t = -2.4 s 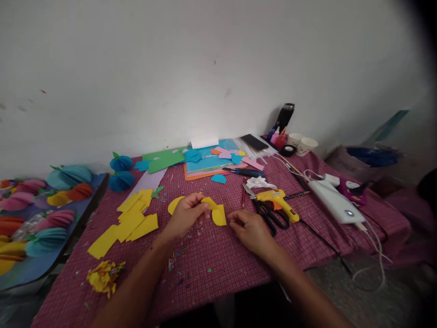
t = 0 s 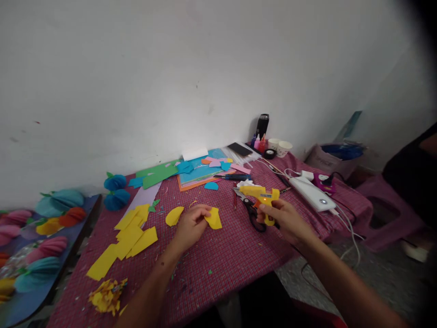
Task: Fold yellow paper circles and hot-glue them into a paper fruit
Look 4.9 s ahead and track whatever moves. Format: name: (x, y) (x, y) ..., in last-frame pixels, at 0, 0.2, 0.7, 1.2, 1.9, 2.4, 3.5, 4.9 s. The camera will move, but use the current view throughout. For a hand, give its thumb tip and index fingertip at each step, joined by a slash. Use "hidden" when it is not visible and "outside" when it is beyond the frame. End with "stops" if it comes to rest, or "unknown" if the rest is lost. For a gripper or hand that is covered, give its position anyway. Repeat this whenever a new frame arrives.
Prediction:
yellow hot glue gun: (262, 196) (254, 205) (242, 214) (247, 212) (245, 209) (242, 209) (236, 201) (236, 203)
right hand: (260, 207)/(259, 208) (249, 215)/(253, 223) (238, 224)/(240, 227) (241, 223)/(241, 224) (241, 216)/(242, 223) (239, 218)/(242, 223) (234, 208)/(239, 217) (235, 212)/(241, 219)

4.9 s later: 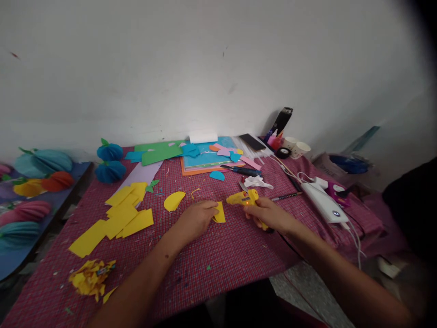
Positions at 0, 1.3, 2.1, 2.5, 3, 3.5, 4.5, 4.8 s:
yellow hot glue gun: (247, 199) (242, 200) (243, 199) (242, 201) (242, 202) (247, 207) stops
right hand: (244, 208)/(248, 217) (241, 210)/(246, 217) (241, 209)/(247, 217) (240, 210)/(243, 216) (240, 212)/(245, 218) (246, 219)/(255, 227) (244, 220)/(248, 226) (245, 221)/(245, 226)

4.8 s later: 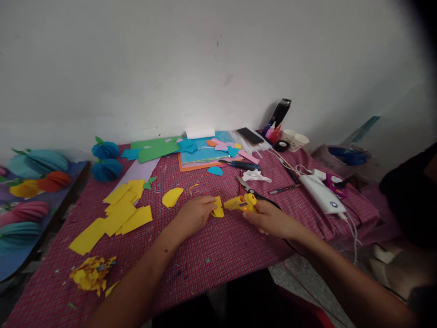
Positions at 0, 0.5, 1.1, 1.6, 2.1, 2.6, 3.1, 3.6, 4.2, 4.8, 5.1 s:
yellow hot glue gun: (243, 203) (246, 207) (247, 209) (247, 210) (247, 212) (260, 203) (263, 192) (263, 191) (269, 194) stops
folded yellow paper circle: hidden hidden hidden hidden hidden hidden hidden hidden hidden (215, 203) (209, 192)
left hand: (210, 210)/(218, 208) (210, 210)/(217, 209) (210, 210)/(219, 208) (211, 210)/(218, 210) (211, 210)/(218, 209) (211, 208)/(217, 207) (212, 207)/(218, 207) (211, 208)/(218, 207) (212, 208)/(218, 206) (209, 197)/(214, 196) (209, 192)/(205, 188)
right hand: (243, 214)/(244, 220) (245, 220)/(250, 226) (248, 222)/(251, 227) (247, 222)/(248, 227) (248, 224)/(248, 228) (256, 208)/(253, 217) (263, 194)/(266, 199) (268, 192)/(272, 188) (221, 229)/(215, 215) stops

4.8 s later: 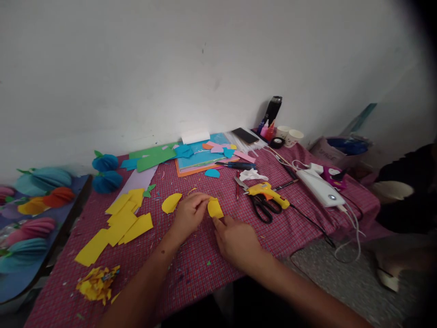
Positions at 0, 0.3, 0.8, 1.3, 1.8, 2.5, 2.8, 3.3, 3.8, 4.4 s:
folded yellow paper circle: (212, 206) (206, 195) (213, 205) stops
left hand: (206, 201)/(212, 199) (205, 196)/(203, 192) (213, 201)/(207, 200) (219, 204)/(211, 203) (218, 205)/(212, 202) (216, 206)/(213, 203) (215, 207)/(213, 203) (208, 207)/(207, 202) (210, 215)/(216, 208) (209, 213)/(214, 206)
right hand: (219, 230)/(215, 220) (219, 232)/(213, 220) (223, 239)/(220, 239) (224, 239)/(222, 242) (224, 240)/(223, 242) (226, 228)/(217, 216) (223, 228)/(213, 214) (222, 229)/(212, 216) stops

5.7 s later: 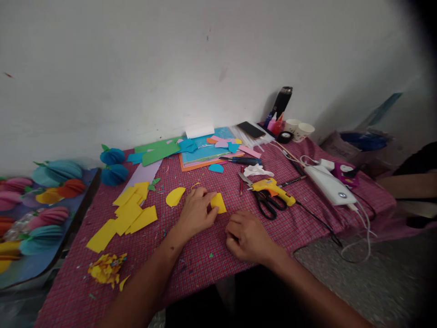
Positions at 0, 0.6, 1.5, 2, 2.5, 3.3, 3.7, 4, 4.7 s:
left hand: (216, 207)/(218, 195) (214, 204)/(214, 203) (213, 196)/(210, 197) (217, 202)/(218, 205) (219, 202)/(220, 202) (219, 201)/(220, 204) (219, 202)/(220, 204) (219, 201)/(220, 204) (213, 195)/(212, 199)
right hand: (231, 235)/(232, 240) (231, 233)/(231, 237) (220, 207)/(221, 202) (222, 206)/(224, 211) (220, 208)/(224, 213) (220, 209)/(222, 215) (220, 209)/(223, 216) (221, 209)/(224, 216) (223, 207)/(225, 212)

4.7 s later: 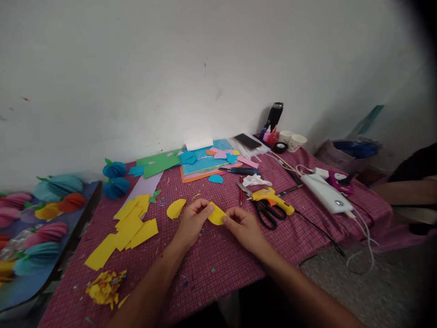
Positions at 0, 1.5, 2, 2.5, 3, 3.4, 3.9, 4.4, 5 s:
folded yellow paper semicircle stack: (216, 215) (199, 201) (212, 212) stops
left hand: (214, 206)/(213, 210) (195, 196)/(194, 189) (207, 210)/(212, 198) (210, 210)/(215, 197) (177, 201)/(179, 202) (173, 211)/(175, 215) (177, 211)/(177, 212) stops
right hand: (224, 218)/(227, 223) (235, 225)/(232, 230) (236, 224)/(234, 229) (237, 221)/(239, 232) (237, 222)/(237, 229) (235, 226)/(232, 229) (235, 226)/(232, 231) stops

